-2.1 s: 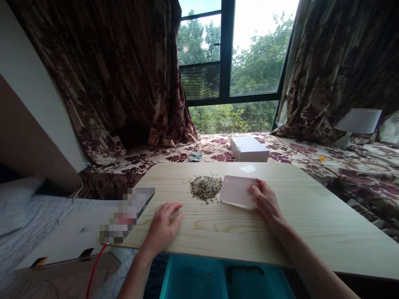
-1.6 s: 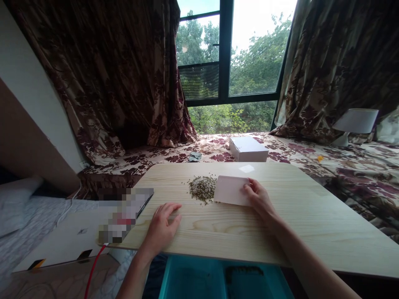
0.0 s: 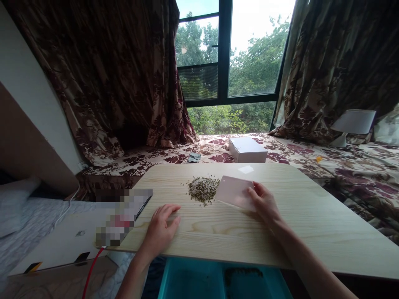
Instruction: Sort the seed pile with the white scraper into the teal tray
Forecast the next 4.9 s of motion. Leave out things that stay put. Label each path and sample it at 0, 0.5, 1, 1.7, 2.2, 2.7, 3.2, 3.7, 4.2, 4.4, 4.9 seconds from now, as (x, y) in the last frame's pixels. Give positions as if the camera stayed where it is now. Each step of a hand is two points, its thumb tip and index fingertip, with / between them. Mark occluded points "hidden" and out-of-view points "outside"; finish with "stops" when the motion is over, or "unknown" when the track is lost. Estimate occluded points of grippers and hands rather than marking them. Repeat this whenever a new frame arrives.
white plastic scraper: (236, 193) (234, 193) (231, 192) (231, 194) (231, 196) (230, 193) (236, 193) (235, 194) (225, 192) (218, 193) (216, 194)
right hand: (247, 187)/(245, 182) (245, 186)/(244, 182) (242, 186)/(242, 181) (243, 186)/(241, 182) (243, 188)/(241, 183) (242, 187)/(241, 181) (248, 186)/(246, 180) (247, 187)/(245, 181) (236, 184)/(233, 181) (227, 184)/(225, 182) (224, 185)/(223, 186)

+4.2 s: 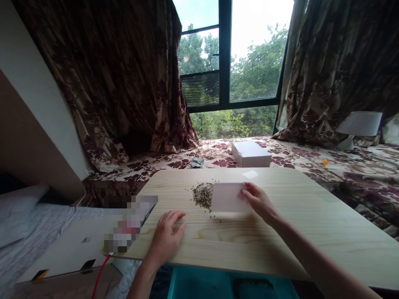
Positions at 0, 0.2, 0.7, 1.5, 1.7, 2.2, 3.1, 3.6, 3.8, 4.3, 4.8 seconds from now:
white plastic scraper: (230, 198) (222, 199) (221, 201) (250, 255) (239, 202) (234, 199) (233, 206) (221, 248) (239, 193) (241, 193) (237, 196)
right hand: (240, 190)/(238, 187) (232, 190)/(229, 188) (228, 191)/(228, 192) (250, 221)/(249, 222) (249, 194)/(247, 193) (244, 192)/(242, 189) (242, 197)/(241, 194) (234, 227)/(233, 219) (248, 188)/(249, 184) (251, 187)/(251, 182) (247, 188)/(246, 184)

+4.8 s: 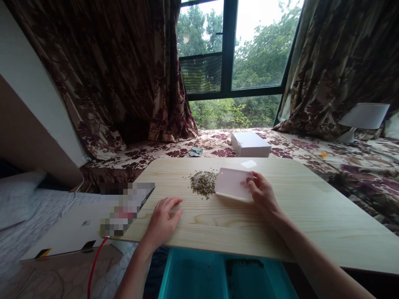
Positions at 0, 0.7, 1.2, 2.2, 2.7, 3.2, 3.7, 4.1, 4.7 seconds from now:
white plastic scraper: (235, 184) (235, 186) (237, 186) (236, 186) (234, 187) (235, 187) (234, 187) (227, 186) (225, 187)
right hand: (246, 177)/(245, 173) (246, 178)/(246, 174) (250, 179)/(248, 174) (247, 178)/(246, 174) (245, 179)/(245, 175) (247, 179)/(246, 174) (245, 179)/(244, 175) (239, 179)/(237, 175) (233, 178)/(232, 175)

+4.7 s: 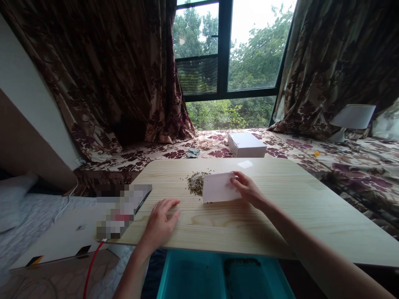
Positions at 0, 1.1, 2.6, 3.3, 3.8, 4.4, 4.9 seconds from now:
white plastic scraper: (221, 188) (235, 181) (231, 186) (232, 189) (232, 187) (235, 188) (231, 190)
right hand: (230, 178)/(228, 176) (244, 175)/(243, 172) (242, 179)/(240, 174) (244, 181)/(242, 175) (244, 180)/(243, 174) (247, 181)/(245, 175) (243, 181)/(242, 176)

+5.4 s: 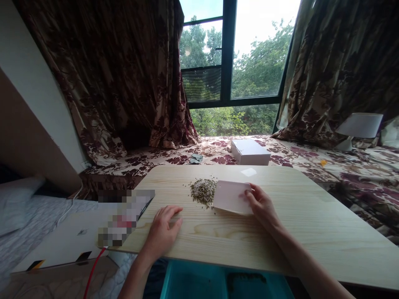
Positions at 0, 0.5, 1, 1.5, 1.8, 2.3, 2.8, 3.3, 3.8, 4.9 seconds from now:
white plastic scraper: (233, 198) (231, 199) (226, 194) (214, 195) (210, 196) (213, 202) (230, 244) (252, 228) (243, 208) (239, 191)
right hand: (244, 189)/(244, 184) (243, 190)/(242, 185) (237, 187)/(235, 184) (223, 185)/(222, 183) (218, 185)/(217, 183) (217, 190)/(216, 189) (233, 218)/(230, 217) (261, 212)/(256, 209) (256, 198)/(252, 197) (250, 186)/(249, 181)

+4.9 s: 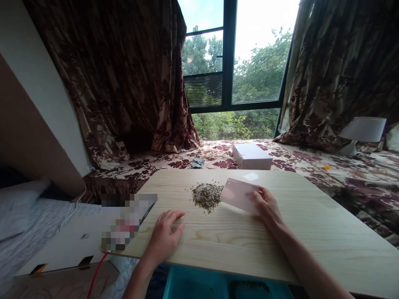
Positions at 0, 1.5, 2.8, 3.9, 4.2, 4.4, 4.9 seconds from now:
white plastic scraper: (241, 196) (237, 199) (235, 200) stops
right hand: (252, 190)/(251, 186) (248, 192)/(247, 188) (245, 191)/(244, 188) (241, 192)/(241, 189) (243, 192)/(242, 188) stops

